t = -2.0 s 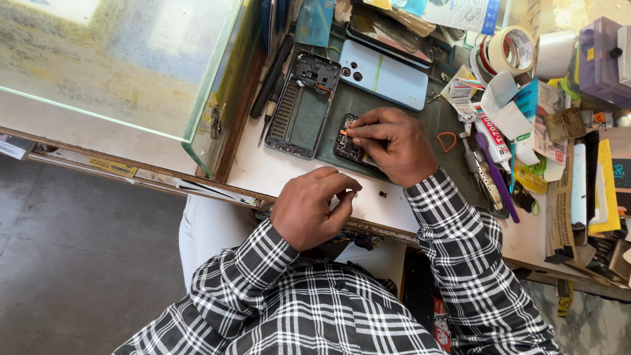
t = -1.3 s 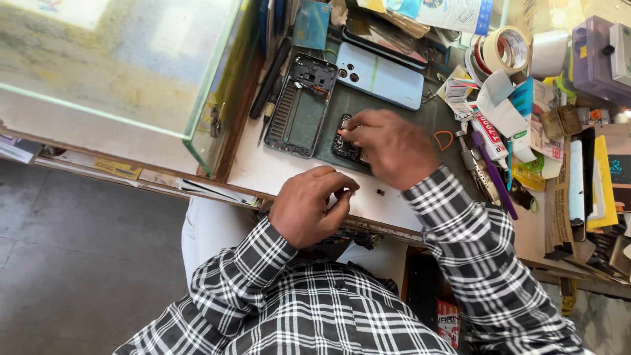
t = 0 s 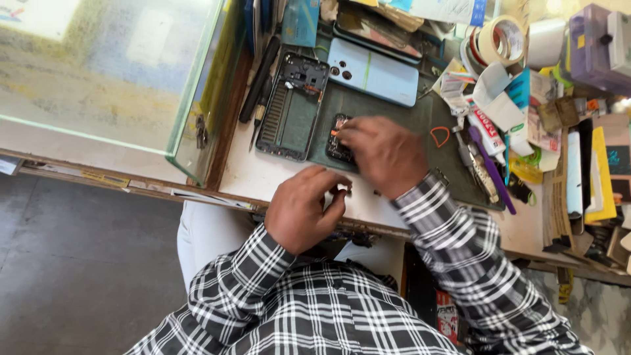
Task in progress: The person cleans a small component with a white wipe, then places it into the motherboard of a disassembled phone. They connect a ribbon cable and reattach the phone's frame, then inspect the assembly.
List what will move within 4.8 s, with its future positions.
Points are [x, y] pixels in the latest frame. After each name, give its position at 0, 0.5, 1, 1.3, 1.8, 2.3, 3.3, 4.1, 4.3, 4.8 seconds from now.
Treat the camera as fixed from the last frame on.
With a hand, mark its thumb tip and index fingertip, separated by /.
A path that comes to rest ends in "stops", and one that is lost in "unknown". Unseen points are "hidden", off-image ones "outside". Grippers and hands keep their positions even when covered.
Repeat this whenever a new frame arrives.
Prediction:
small camera module with metallic connector: [343, 188] [345, 188] hidden hidden hidden hidden [322, 132] [325, 137] [324, 133] [324, 126]
left hand: [342, 196]/[346, 184] [351, 195]/[341, 189] [335, 193]/[329, 188] [326, 189]/[322, 183] [329, 126]/[327, 122] [324, 124]/[326, 124] [315, 129]/[317, 127] [319, 140]/[318, 136] [317, 133]/[314, 129] [325, 129]/[317, 122]
right hand: [351, 142]/[341, 133] [393, 183]/[389, 174] [382, 202]/[381, 190] [374, 204]/[372, 192] [371, 206]/[369, 194] [373, 206]/[373, 194] [374, 206]/[373, 195] [370, 208]/[370, 196] stops

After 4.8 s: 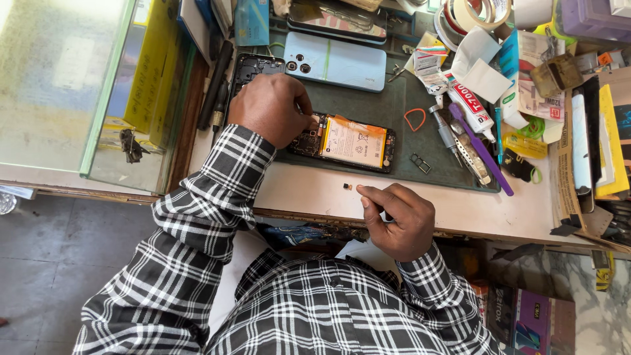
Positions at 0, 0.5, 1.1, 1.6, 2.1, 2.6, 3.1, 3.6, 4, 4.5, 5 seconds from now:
small camera module with metallic connector: [313, 118] hidden hidden hidden [326, 133] [327, 133] [326, 134] [323, 134] [322, 136] [331, 137] [331, 137]
left hand: [314, 121]/[305, 115] [314, 121]/[293, 102] [309, 108]/[301, 95] [323, 174]/[305, 148] [336, 190]/[312, 137] [339, 194]/[313, 139] [340, 194]/[310, 136] [332, 190]/[308, 138] [315, 176]/[297, 142] [305, 170]/[296, 145] [306, 171]/[306, 154]
right hand: [365, 197]/[362, 185] [363, 198]/[360, 186] [367, 195]/[364, 185] [344, 146]/[340, 132] [344, 131]/[330, 124] [340, 130]/[329, 122] [339, 136]/[325, 124] [337, 139]/[328, 129] [334, 140]/[323, 130] [353, 142]/[338, 124] [380, 191]/[380, 182]

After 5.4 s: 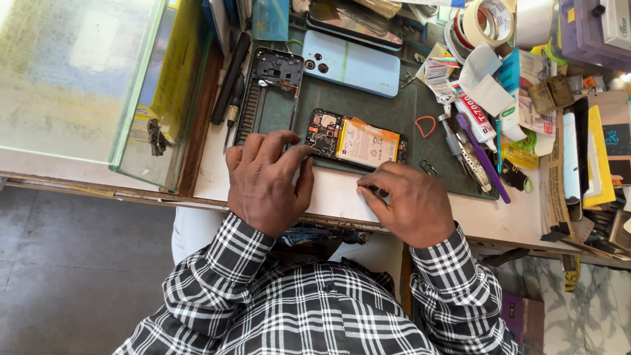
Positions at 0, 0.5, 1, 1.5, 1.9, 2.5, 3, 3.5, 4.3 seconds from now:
tiny black camera module with copper tab: [342, 166] [327, 143] [338, 148] [335, 148] [335, 149] [335, 150] [335, 149] stops
left hand: [308, 162]/[309, 152] [313, 165]/[315, 145] [320, 178]/[329, 147] [320, 180]/[328, 145] [319, 181]/[329, 147] [316, 178]/[325, 146] [309, 171]/[314, 143] [306, 170]/[311, 142] [321, 179]/[326, 144]
right hand: [361, 189]/[364, 184] [335, 150]/[335, 142] [351, 154]/[348, 144] [348, 161]/[340, 146] [348, 166]/[341, 154] [347, 159]/[342, 148] [350, 164]/[340, 150] [348, 158]/[343, 149] [352, 154]/[348, 143]

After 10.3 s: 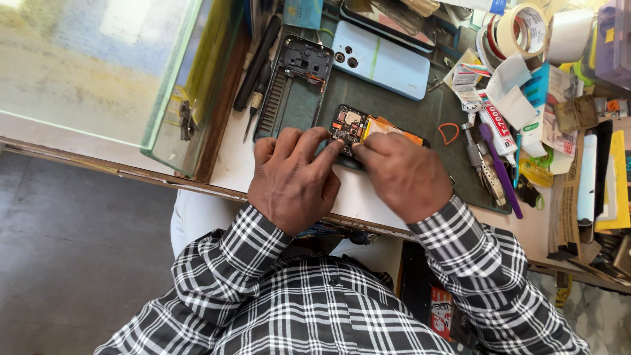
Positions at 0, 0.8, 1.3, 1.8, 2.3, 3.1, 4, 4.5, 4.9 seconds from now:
black phone frame with teal edges: [294, 92] [294, 92] [294, 92] [294, 92] [294, 92] [288, 91] [388, 130] [404, 133] [385, 132]
left hand: [330, 175]/[338, 142] [326, 171]/[334, 143] [327, 172]/[336, 144] [331, 170]/[334, 151] [331, 169]/[333, 148] [316, 148]/[307, 108] [379, 184]/[366, 188] [387, 206]/[391, 189] [338, 154]/[332, 113]
right hand: [369, 162]/[357, 148] [365, 160]/[353, 144] [379, 179]/[383, 158] [449, 185]/[454, 175] [450, 184]/[456, 174] [448, 184]/[452, 179] [432, 198]/[445, 171] [376, 193]/[424, 115] [377, 174]/[422, 103]

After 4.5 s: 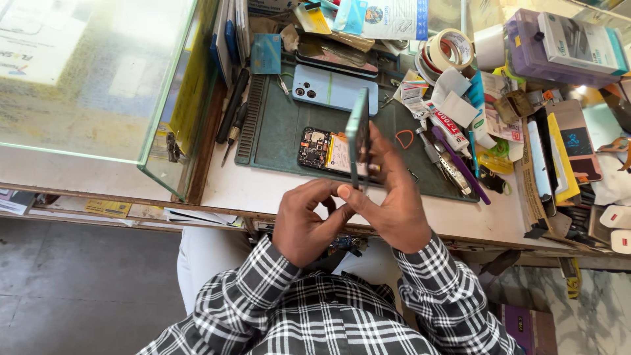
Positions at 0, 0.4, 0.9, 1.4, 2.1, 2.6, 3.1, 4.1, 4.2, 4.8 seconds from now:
black phone frame with teal edges: [359, 141] [349, 146] [342, 150] [345, 155] [346, 157] [349, 192] [350, 200] [352, 200] stops
left hand: [354, 204]/[354, 189] [307, 168]/[297, 135] [308, 169]/[298, 132] [311, 171]/[303, 149] [315, 170]/[314, 123] [300, 185]/[304, 174] [300, 191]/[305, 181] [302, 189]/[306, 179] [304, 190]/[306, 180] [308, 190]/[310, 178]
right hand: [339, 192]/[368, 122] [348, 183]/[370, 115] [344, 188]/[353, 124] [348, 189]/[354, 127] [358, 186]/[360, 131] [341, 181]/[336, 172] [331, 191]/[324, 179] [335, 186]/[331, 178] [335, 191]/[333, 180] [341, 180]/[332, 174]

